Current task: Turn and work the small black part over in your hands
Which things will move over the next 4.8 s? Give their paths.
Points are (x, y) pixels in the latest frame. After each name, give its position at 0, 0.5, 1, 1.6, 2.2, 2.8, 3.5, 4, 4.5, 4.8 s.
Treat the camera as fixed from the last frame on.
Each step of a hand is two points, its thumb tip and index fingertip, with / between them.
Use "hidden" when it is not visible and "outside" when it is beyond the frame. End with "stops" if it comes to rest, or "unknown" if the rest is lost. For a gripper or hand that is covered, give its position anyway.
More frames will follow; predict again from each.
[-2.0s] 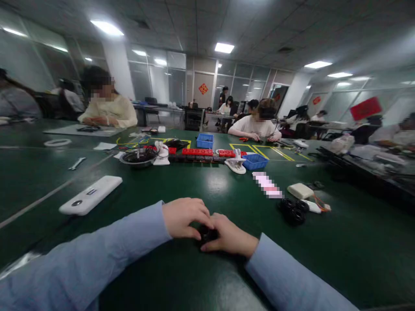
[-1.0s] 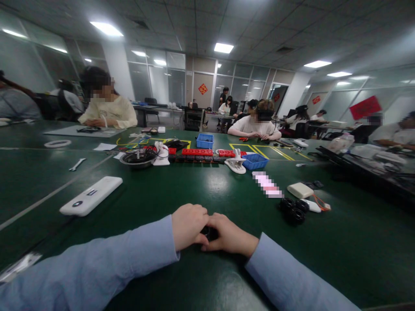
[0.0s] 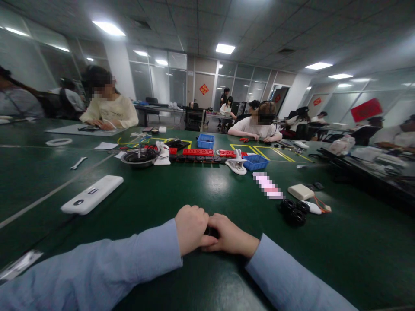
left hand: (217, 241)/(202, 225) (208, 238)/(211, 223) (200, 238)/(214, 234) (203, 243)/(211, 230) (209, 244)/(203, 226) (216, 239)/(202, 225) (209, 241)/(215, 222) (199, 239)/(213, 235) (204, 243)/(208, 231) (210, 243)/(202, 227)

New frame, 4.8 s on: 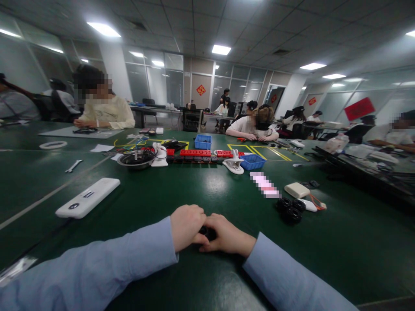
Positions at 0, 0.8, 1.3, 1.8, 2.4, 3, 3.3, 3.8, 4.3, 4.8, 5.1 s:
left hand: (207, 243)/(199, 227) (213, 239)/(200, 222) (196, 240)/(209, 231) (202, 242)/(201, 228) (209, 239)/(197, 228) (213, 233)/(204, 213) (197, 238)/(212, 227) (200, 239)/(208, 230) (209, 241)/(199, 228) (212, 239)/(198, 227) (216, 241)/(196, 227)
right hand: (201, 253)/(194, 231) (199, 253)/(204, 237) (200, 253)/(198, 233) (201, 254)/(198, 233) (201, 252)/(204, 236) (200, 253)/(205, 237) (201, 253)/(196, 231) (201, 253)/(196, 232) (200, 253)/(199, 235) (200, 253)/(204, 236) (200, 253)/(204, 236)

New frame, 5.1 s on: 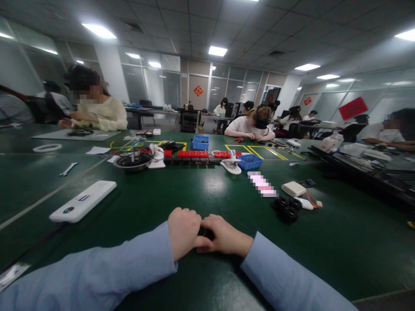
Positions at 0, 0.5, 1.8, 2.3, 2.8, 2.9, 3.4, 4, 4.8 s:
left hand: (213, 242)/(194, 228) (192, 236)/(205, 222) (203, 244)/(194, 230) (209, 239)/(194, 229) (200, 237)/(208, 226) (197, 240)/(208, 232) (196, 241)/(209, 234) (203, 244)/(201, 229) (216, 239)/(196, 226)
right hand: (198, 254)/(202, 237) (198, 255)/(198, 236) (198, 255)/(197, 235) (199, 253)/(200, 237) (198, 254)/(199, 236) (198, 253)/(196, 234) (199, 253)/(193, 233) (198, 253)/(194, 235) (197, 254)/(198, 235)

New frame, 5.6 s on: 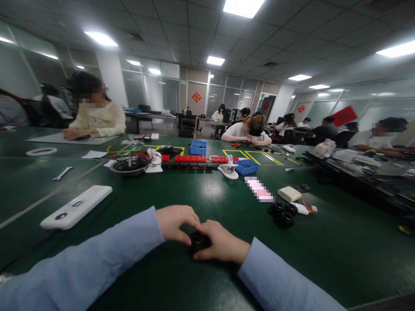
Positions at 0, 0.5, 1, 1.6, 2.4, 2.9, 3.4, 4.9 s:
left hand: (190, 246)/(204, 234) (191, 246)/(198, 234) (198, 247)/(194, 236) (210, 245)/(189, 235) (190, 246)/(206, 237) (202, 250)/(195, 233) (194, 253)/(205, 234) (213, 244)/(190, 237)

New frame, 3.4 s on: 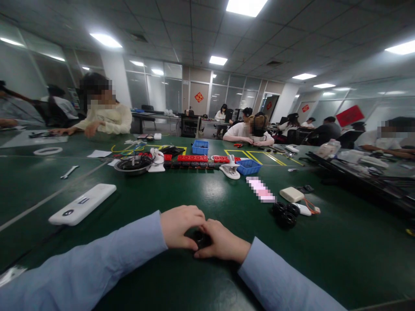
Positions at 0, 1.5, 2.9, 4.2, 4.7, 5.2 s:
left hand: (195, 250)/(206, 232) (214, 243)/(191, 235) (201, 250)/(198, 233) (191, 253)/(195, 222) (193, 260)/(199, 237) (196, 258)/(194, 237)
right hand: (196, 259)/(193, 236) (196, 259)/(198, 241) (196, 259)/(191, 236) (198, 248)/(197, 220) (196, 252)/(185, 233) (191, 246)/(196, 234)

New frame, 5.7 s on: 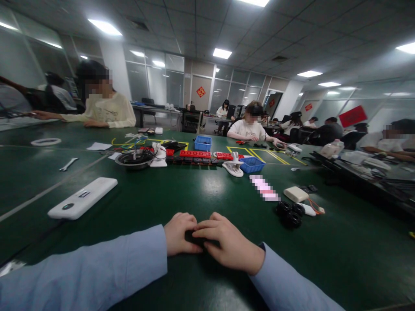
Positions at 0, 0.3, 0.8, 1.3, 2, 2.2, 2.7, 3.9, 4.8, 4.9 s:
right hand: (207, 244)/(190, 239) (209, 242)/(197, 256) (210, 240)/(194, 250) (192, 244)/(202, 220) (198, 241)/(198, 232) (200, 242)/(195, 233) (204, 244)/(191, 241) (201, 236)/(196, 229) (201, 241)/(197, 233) (202, 242)/(194, 235)

